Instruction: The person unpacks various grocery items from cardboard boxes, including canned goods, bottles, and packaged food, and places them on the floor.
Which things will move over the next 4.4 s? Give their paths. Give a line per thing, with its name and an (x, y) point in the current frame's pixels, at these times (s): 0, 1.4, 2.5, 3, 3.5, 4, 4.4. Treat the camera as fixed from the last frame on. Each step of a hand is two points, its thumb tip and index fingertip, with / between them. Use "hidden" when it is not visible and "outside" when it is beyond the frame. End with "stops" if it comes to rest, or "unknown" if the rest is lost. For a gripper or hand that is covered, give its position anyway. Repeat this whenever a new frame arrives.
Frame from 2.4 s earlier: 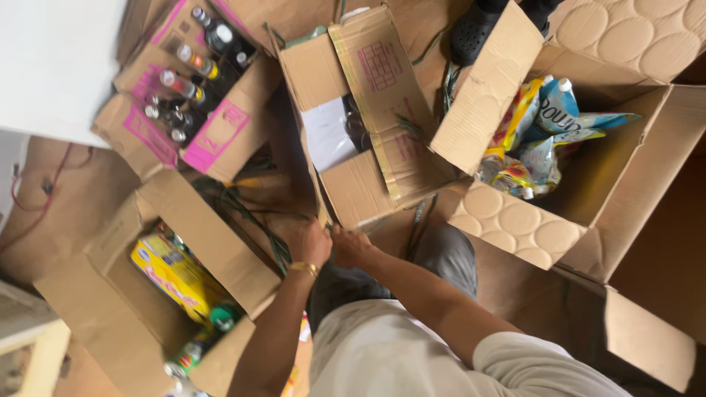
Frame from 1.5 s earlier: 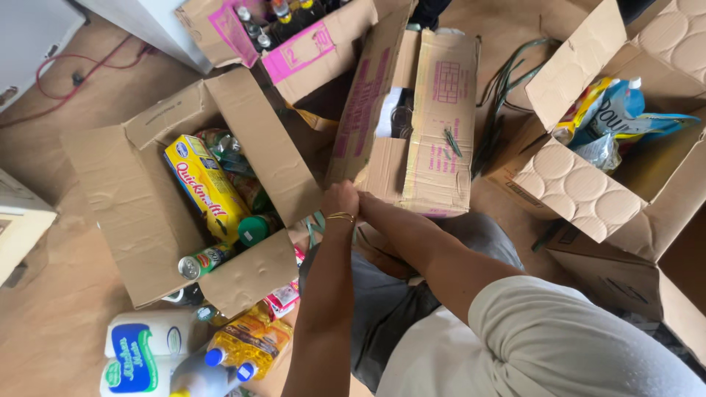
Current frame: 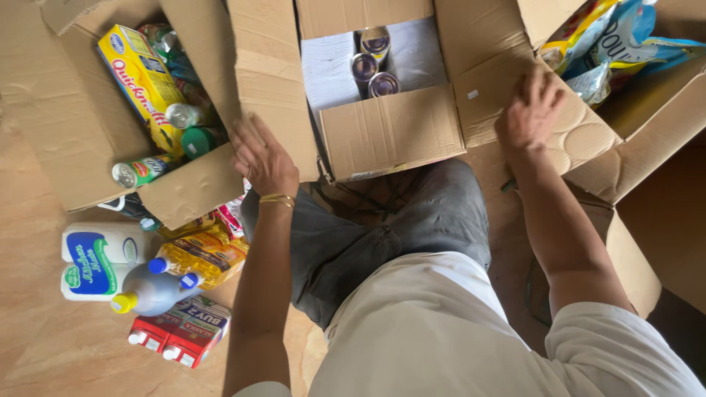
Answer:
cardboard box with pink print and white packs inside: (375, 77) (377, 99) (390, 89) (388, 81) (375, 58) (376, 59) (378, 70)
left hand: (282, 153)/(250, 117) (387, 204)/(361, 156) (364, 166)/(364, 160) (343, 148)/(288, 107) (334, 153)/(301, 119) (330, 159)/(296, 131) (330, 157)/(297, 135)
right hand: (505, 105)/(519, 69) (427, 165)/(457, 124) (456, 152)/(464, 105) (438, 106)/(434, 90) outside outside outside

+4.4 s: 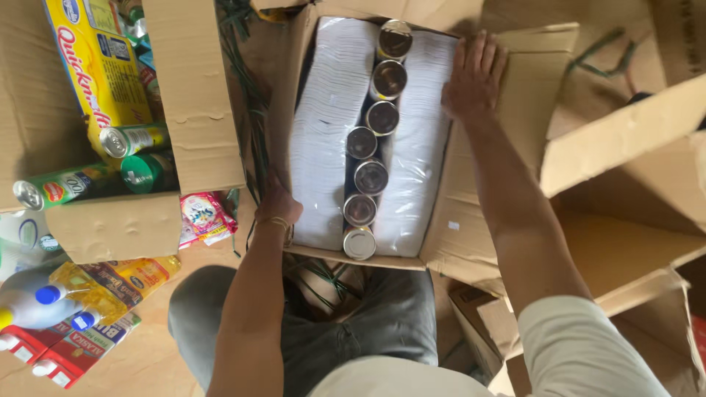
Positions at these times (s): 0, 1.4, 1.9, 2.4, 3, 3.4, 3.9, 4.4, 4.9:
cardboard box with pink print and white packs inside: (373, 138) (361, 194) (355, 183) (330, 196) (333, 207) (334, 204) (342, 193) (356, 213) (356, 220)
yellow and white Alaska milk can: (359, 244) (359, 244) hidden hidden hidden hidden hidden (362, 256) (387, 256)
left hand: (292, 203)/(265, 165) (305, 277)/(298, 251) (290, 267)/(286, 249) (291, 268)/(289, 256) (291, 274)/(291, 265) (292, 272)/(293, 263) (296, 263)/(294, 255) (297, 282)/(289, 272) (302, 286)/(293, 267)
right hand: (452, 83)/(467, 42) (367, 270)/(394, 247) (331, 252)/(369, 211) (335, 240)/(374, 201) (341, 238)/(380, 197) (343, 240)/(378, 197) (341, 236)/(381, 201) (354, 257)/(388, 234) (409, 242)/(400, 232)

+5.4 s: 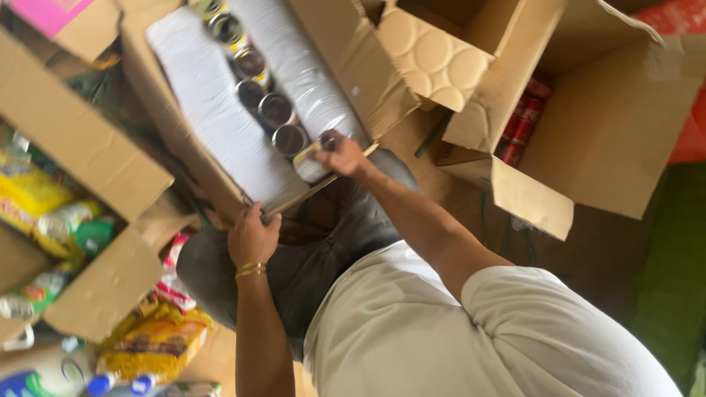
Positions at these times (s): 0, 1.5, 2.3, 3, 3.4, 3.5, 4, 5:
cardboard box with pink print and white packs inside: (259, 94) (272, 115) stops
yellow and white Alaska milk can: (316, 160) (278, 187) (314, 178) (325, 176) (402, 88) (452, 25) (437, 61) hidden
yellow and white Alaska milk can: (289, 140) (289, 140) (289, 140) (289, 140) (289, 140) (289, 140) (302, 143) (329, 131)
yellow and white Alaska milk can: (275, 110) (275, 110) (275, 110) (275, 110) (275, 110) (275, 110) (275, 110) (302, 112)
left hand: (279, 215)/(259, 203) (269, 194)/(275, 171) (271, 159)/(328, 171) (293, 159)/(335, 168) (304, 171)/(292, 166) (302, 163)/(279, 149) (316, 159)/(287, 129) (292, 104)/(293, 111)
right hand: (310, 156)/(324, 141) (296, 174)/(291, 162) (327, 159)/(307, 145) (330, 157)/(320, 148) (405, 102)/(415, 63) (450, 30)/outside (432, 58)/(449, 36) (327, 154)/(323, 125)

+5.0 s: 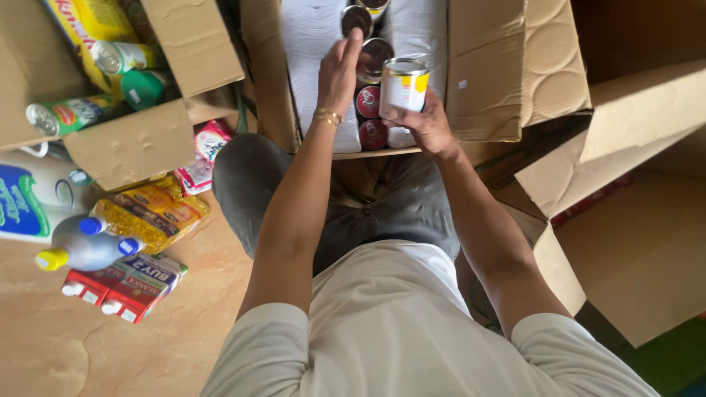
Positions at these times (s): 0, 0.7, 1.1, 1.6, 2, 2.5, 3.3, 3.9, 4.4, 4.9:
cardboard box with pink print and white packs inside: (370, 72) (370, 72) (370, 72) (349, 59) (336, 56) (338, 43) (343, 42) (342, 40) (333, 54) (334, 44)
yellow and white Alaska milk can: (404, 89) (614, 23) hidden hidden hidden hidden hidden hidden hidden hidden
yellow and white Alaska milk can: (374, 58) (364, 63) (424, 85) (604, 27) hidden hidden hidden hidden hidden hidden
yellow and white Alaska milk can: (355, 22) (355, 22) (355, 22) (355, 22) (355, 22) outside (459, 34) (587, 8) hidden hidden
left hand: (368, 45)/(362, 55) (343, 51)/(351, 35) (425, 74)/(410, 44) (294, 101)/(250, 85) (286, 122)/(274, 116) (286, 119)/(273, 114) (280, 117)/(268, 113) (277, 117)/(270, 117) (275, 116)/(266, 113) (278, 115)/(265, 108)
right hand: (390, 114)/(394, 81) (615, 26)/outside (542, 67)/(575, 23) (605, 25)/outside (344, 77)/(345, 35) (337, 47)/(329, 14) (455, 74)/(491, 17) (558, 44)/outside (565, 40)/(570, 29) (329, 55)/(352, 36)

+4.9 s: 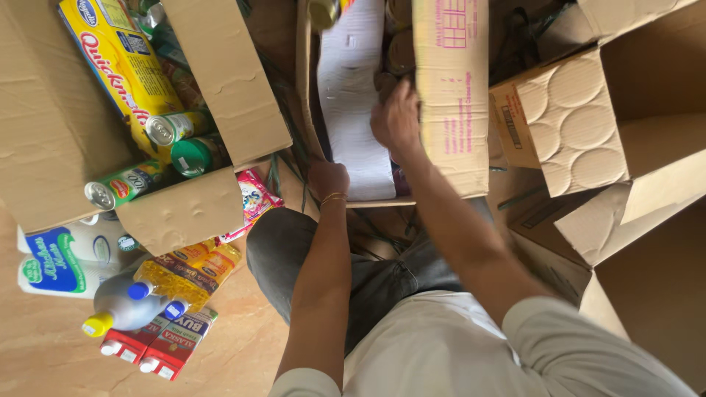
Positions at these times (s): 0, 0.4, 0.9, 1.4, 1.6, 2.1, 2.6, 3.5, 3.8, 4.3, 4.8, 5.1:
cardboard box with pink print and white packs inside: (392, 99) (396, 93) (401, 93) (381, 89) (362, 75) (370, 78) (378, 78) (390, 85) (398, 86) (444, 108) (410, 126) (397, 131)
yellow and white Alaska milk can: (402, 53) (397, 54) (401, 63) (657, 71) (652, 78) (637, 77) (628, 68) (625, 68) (620, 65) (595, 70) hidden hidden
left hand: (330, 166)/(317, 158) (329, 166)/(315, 159) (325, 167)/(310, 159) (320, 163)/(307, 162) (315, 158)/(302, 158) (365, 157)/(346, 144) (413, 162)/(385, 146) (419, 163)/(392, 147) (422, 161)/(396, 145) (511, 187)/(493, 141) (501, 213)/(504, 171) (414, 195)/(395, 168)
right hand: (388, 111)/(411, 93) (394, 73)/(422, 28) (396, 76)/(423, 44) (655, 80)/outside (649, 82)/(688, 60) (647, 81)/(652, 65) (641, 71)/(645, 51) (641, 67)/(642, 57) (632, 58)/(630, 47) (630, 53)/(664, 49) (514, 172)/(527, 149) (475, 158)/(504, 116)

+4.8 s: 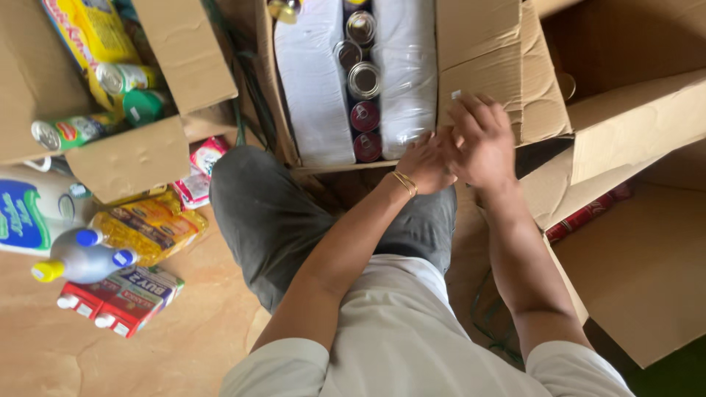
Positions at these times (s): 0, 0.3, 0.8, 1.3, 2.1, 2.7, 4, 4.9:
cardboard box with pink print and white packs inside: (359, 77) (357, 79) (375, 78) (366, 52) (371, 36) (364, 55) stops
yellow and white Alaska milk can: outside outside outside outside outside (408, 104) (235, 184) (255, 167)
yellow and white Alaska milk can: hidden hidden hidden hidden outside (397, 53) (159, 145) (185, 126)
left hand: (449, 179)/(454, 138) (369, 158)/(354, 132) (305, 127)/(277, 113) (304, 129)/(275, 116) (307, 125)/(278, 115) (337, 103)/(286, 96) (168, 155)/(169, 125) (182, 143)/(197, 107)
right hand: (454, 128)/(465, 105) (427, 125)/(453, 84) (424, 62)/(448, 18) outside outside (423, 60)/(399, 65) (366, 33)/(362, 10) (349, 72)/(345, 28)

